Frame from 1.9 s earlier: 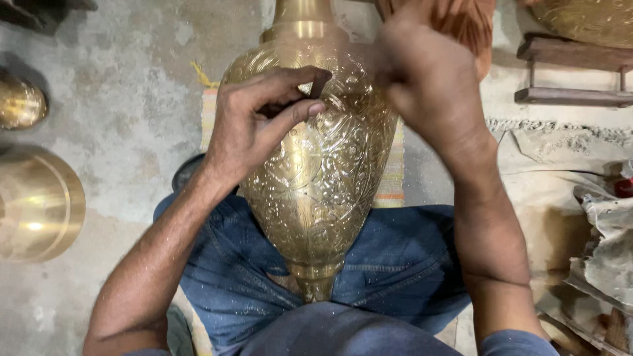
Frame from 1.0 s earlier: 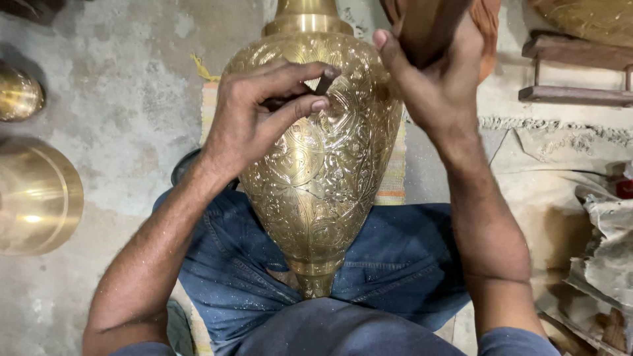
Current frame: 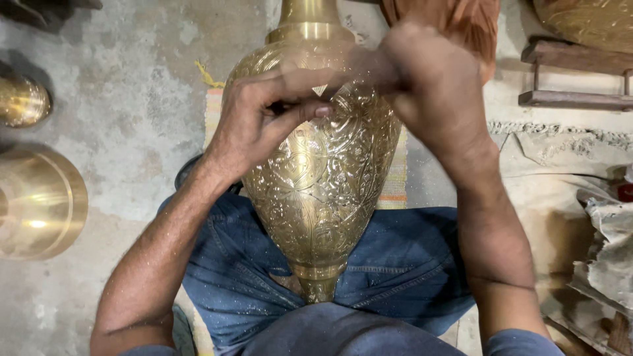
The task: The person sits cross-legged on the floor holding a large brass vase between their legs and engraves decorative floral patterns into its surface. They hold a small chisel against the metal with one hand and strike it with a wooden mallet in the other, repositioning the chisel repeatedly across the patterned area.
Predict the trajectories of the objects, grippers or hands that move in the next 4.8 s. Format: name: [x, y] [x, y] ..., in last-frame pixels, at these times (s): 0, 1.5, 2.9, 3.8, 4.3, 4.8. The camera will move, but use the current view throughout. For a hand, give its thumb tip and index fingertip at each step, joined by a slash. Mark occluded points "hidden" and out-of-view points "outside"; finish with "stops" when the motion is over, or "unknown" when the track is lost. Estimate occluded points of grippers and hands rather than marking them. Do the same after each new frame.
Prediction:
small dark metal chisel: [329, 92] [333, 95] [293, 73] [313, 83] stops
wooden block mallet: [346, 71] [382, 57] [414, 13] [466, 16] [395, 36] [389, 33]
left hand: [325, 112]/[327, 87] [323, 117]/[332, 86] [303, 90]/[299, 57] [314, 110]/[314, 75] stops
right hand: [386, 77]/[393, 60] [406, 50]/[408, 37] [409, 44]/outside [408, 37]/outside [411, 56]/[417, 43] [400, 60]/[409, 43]

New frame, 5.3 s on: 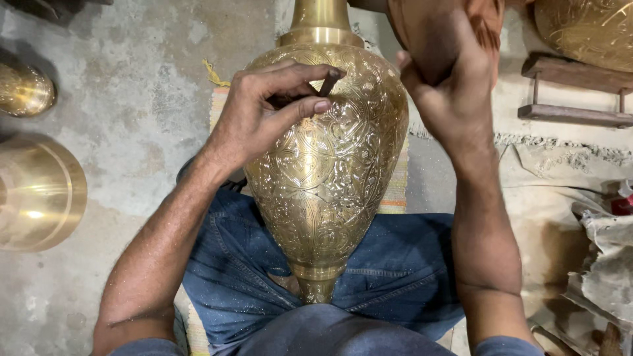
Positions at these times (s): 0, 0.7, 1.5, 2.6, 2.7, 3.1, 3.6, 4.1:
wooden block mallet: [433, 38] [430, 41] [382, 66] [440, 36] [384, 66] [411, 36] [433, 36] [396, 54]
right hand: [405, 59]/[429, 23] [405, 59]/[424, 33] [405, 73]/[401, 72] [402, 65]/[419, 60] [413, 78]/[420, 43] [401, 73]/[416, 62] [413, 70]/[445, 20] [413, 76]/[410, 56]

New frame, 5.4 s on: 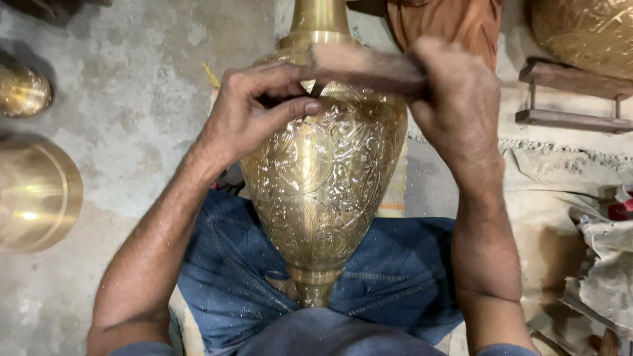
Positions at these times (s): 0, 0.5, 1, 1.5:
small dark metal chisel: [318, 89] [319, 91] [317, 92] [315, 63]
wooden block mallet: [374, 69] [384, 60] [420, 41] [371, 63]
left hand: [313, 108]/[315, 76] [313, 111]/[316, 86] [311, 112]/[316, 84] [321, 80]/[310, 53]
right hand: [414, 70]/[418, 63] [404, 77]/[417, 63] stops

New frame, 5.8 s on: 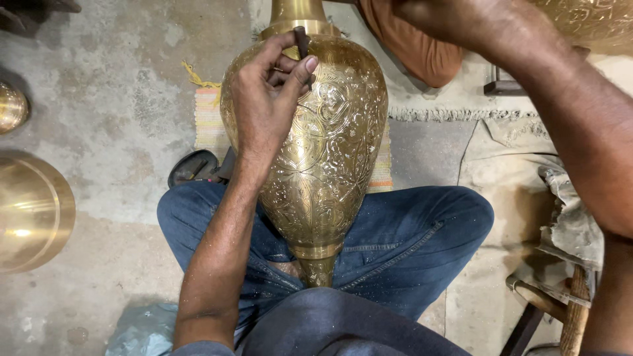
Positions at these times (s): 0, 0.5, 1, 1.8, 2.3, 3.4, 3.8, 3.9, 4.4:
wooden block mallet: hidden hidden [351, 13] [397, 4] [385, 12] [385, 8] [367, 9] [332, 23] [333, 23]
right hand: [402, 12]/[416, 17] [397, 17]/[403, 11] [387, 19]/[397, 13] [390, 23]/[397, 13] [405, 22]/[410, 11] [380, 33]/[392, 22] [378, 26]/[384, 17] [379, 24]/[387, 19] [379, 28]/[391, 26]

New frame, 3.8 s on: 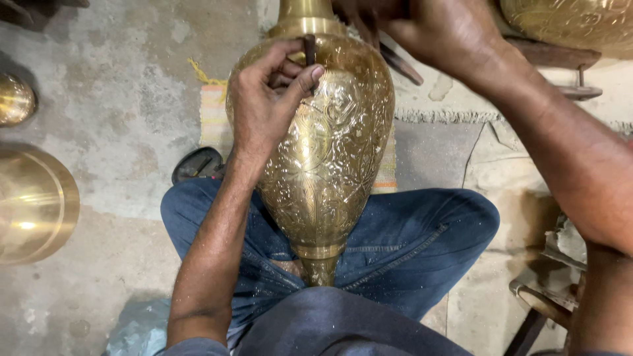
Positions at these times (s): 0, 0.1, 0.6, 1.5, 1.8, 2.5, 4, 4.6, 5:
wooden block mallet: [376, 7] [340, 21] [341, 20] [343, 18] [396, 7] [403, 9] [401, 9] [349, 26] [386, 6]
left hand: [314, 70]/[305, 51] [314, 70]/[303, 50] [315, 71]/[306, 44] [311, 70]/[303, 51] [311, 73]/[303, 49] [310, 72]/[302, 48] [308, 76]/[301, 52] [310, 76]/[300, 62] [307, 76]/[298, 52]
right hand: [386, 25]/[393, 15] [387, 22]/[396, 18] [388, 27]/[399, 25] [396, 28]/[398, 14] [388, 37]/[398, 21] [401, 30]/[408, 28] [394, 31]/[400, 25] [402, 17]/[404, 13] [402, 25]/[412, 15]

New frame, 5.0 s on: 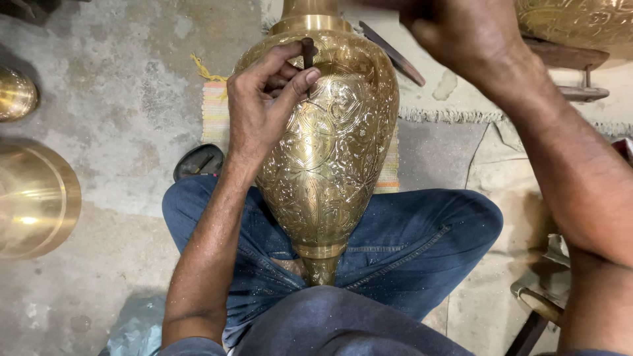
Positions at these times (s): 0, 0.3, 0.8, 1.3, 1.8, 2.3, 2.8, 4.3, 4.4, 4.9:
small dark metal chisel: [309, 58] [308, 60] [307, 64] [249, 77] [254, 121] [270, 91] [310, 88] [330, 96] [332, 93] [324, 98]
wooden block mallet: [391, 5] [419, 8] [415, 11] [356, 22] [389, 21] [368, 39] [376, 42] [371, 76] [386, 58] [387, 54]
left hand: [310, 74]/[302, 50] [310, 76]/[301, 50] [308, 79]/[301, 55] [261, 85]/[248, 63] [264, 124]/[252, 104] [282, 105]/[270, 83] [315, 103]/[307, 79] [329, 113]/[327, 91] [330, 113]/[327, 93] [326, 111]/[321, 86]
right hand: [407, 24]/[417, 14] [410, 29]/[408, 21] [401, 28]/[414, 26] [348, 80]/[373, 20] [357, 73]/[400, 13] [381, 73]/[384, 35] [399, 68]/[401, 40] [406, 81]/[406, 76] [408, 77]/[414, 71] [398, 73]/[408, 56]

